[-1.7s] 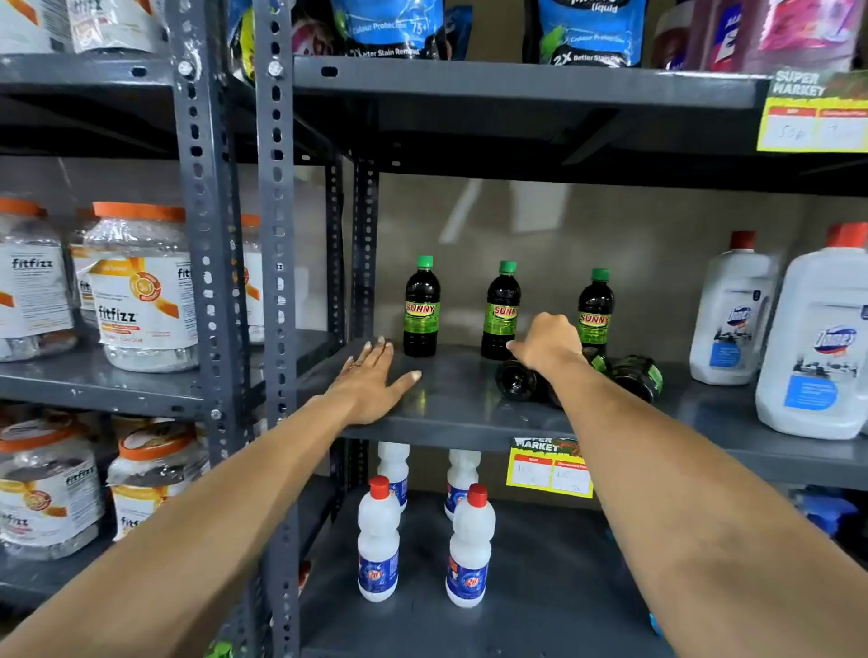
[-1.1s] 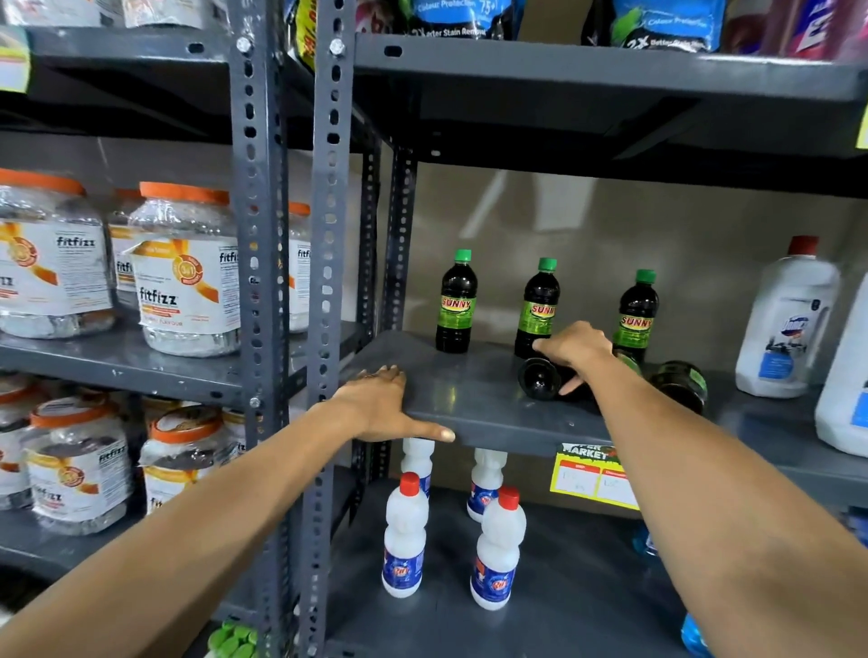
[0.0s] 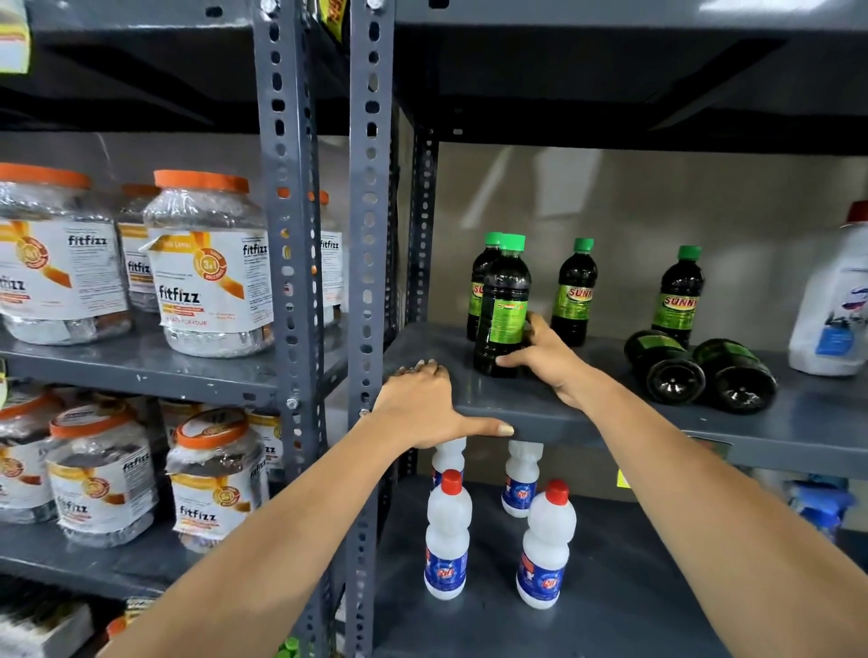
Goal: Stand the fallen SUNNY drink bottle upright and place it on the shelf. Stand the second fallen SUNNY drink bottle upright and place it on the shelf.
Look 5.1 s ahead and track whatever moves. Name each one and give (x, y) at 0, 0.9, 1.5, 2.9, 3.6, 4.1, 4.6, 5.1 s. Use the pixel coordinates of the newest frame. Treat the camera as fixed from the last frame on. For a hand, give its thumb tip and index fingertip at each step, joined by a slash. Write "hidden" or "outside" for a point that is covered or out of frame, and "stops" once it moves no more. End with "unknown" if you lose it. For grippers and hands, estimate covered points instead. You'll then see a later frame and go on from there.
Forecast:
dark SUNNY bottle with green cap: (663, 366) (663, 366) (663, 366) (621, 318) (604, 318) stops
left hand: (509, 428)/(443, 365) (510, 428)/(449, 368) (508, 428)/(455, 374) (602, 438)/(536, 376) (599, 439)/(538, 370) stops
right hand: (494, 366)/(513, 318) (488, 359)/(504, 328) (485, 350)/(511, 324) (611, 310)/(644, 303) (603, 354)/(615, 318) (594, 355)/(620, 314) (591, 358)/(619, 315) (586, 361)/(619, 314)

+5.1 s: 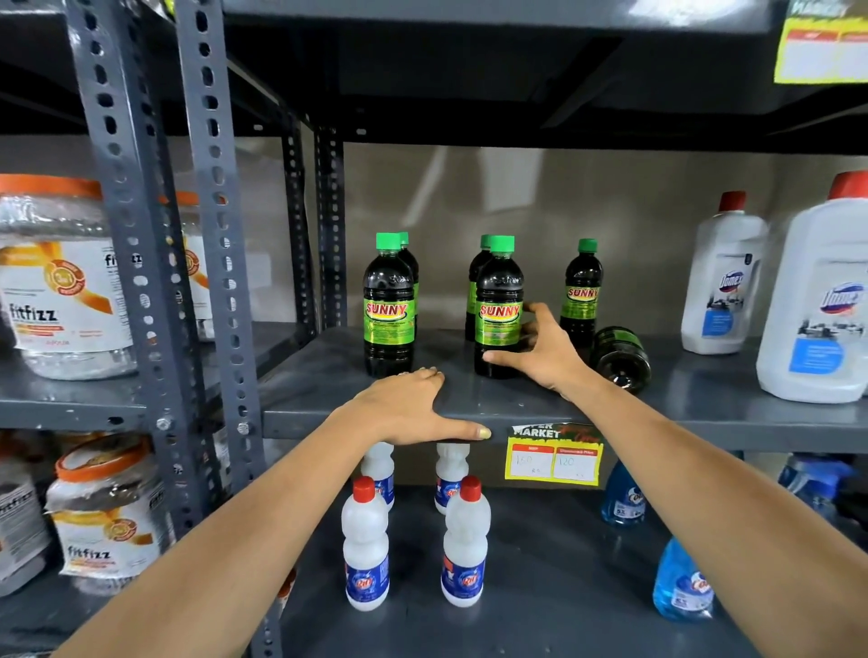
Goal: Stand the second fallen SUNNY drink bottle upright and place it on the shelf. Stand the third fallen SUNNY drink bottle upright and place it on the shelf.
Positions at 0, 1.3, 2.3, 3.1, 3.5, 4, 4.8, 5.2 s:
dark SUNNY bottle with green cap: (620, 358) (627, 357) (616, 318) stops
left hand: (485, 434)/(441, 368) (567, 437)/(550, 377) (577, 435)/(560, 374) (581, 425)/(533, 394) (581, 419)/(519, 396) (584, 422)/(523, 383) (580, 421)/(519, 391) (584, 410)/(525, 389)
right hand: (482, 357)/(517, 308) (614, 338)/(626, 349) (610, 352)/(626, 317) (609, 356)/(627, 316) (612, 359)/(620, 322) (604, 359)/(618, 326) (593, 357)/(614, 337) (595, 356)/(618, 339)

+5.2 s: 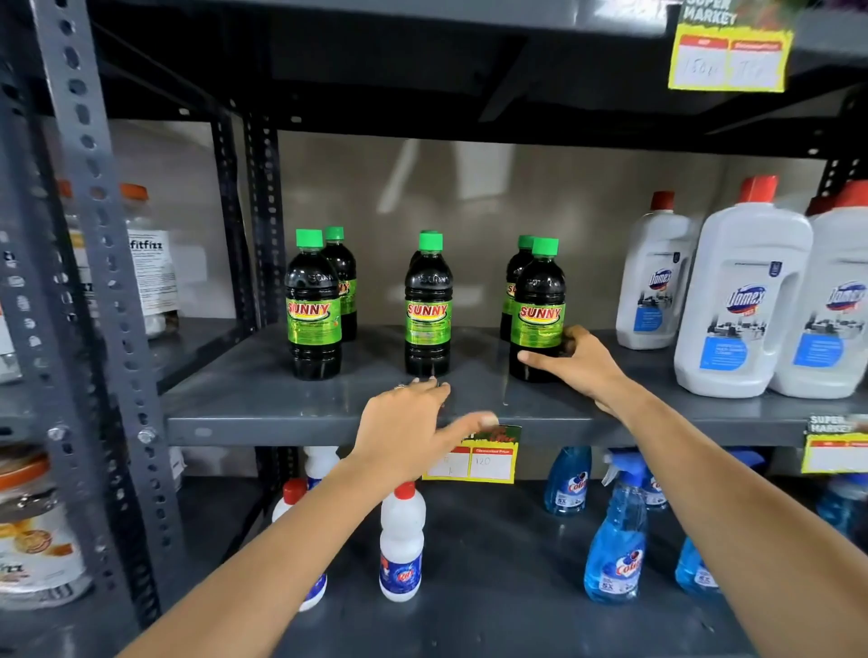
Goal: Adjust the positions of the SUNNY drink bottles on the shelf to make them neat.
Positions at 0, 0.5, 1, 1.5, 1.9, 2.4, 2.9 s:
left hand: (490, 412)/(448, 389) (457, 355)/(420, 337) (462, 364)/(427, 341) (350, 401)/(311, 385) (305, 429)/(269, 365) stops
right hand: (519, 355)/(548, 336) (521, 356)/(549, 337) (525, 363)/(556, 342) (445, 305)/(457, 276) (287, 348)/(331, 321) (286, 363)/(297, 342) (274, 360)/(312, 332)

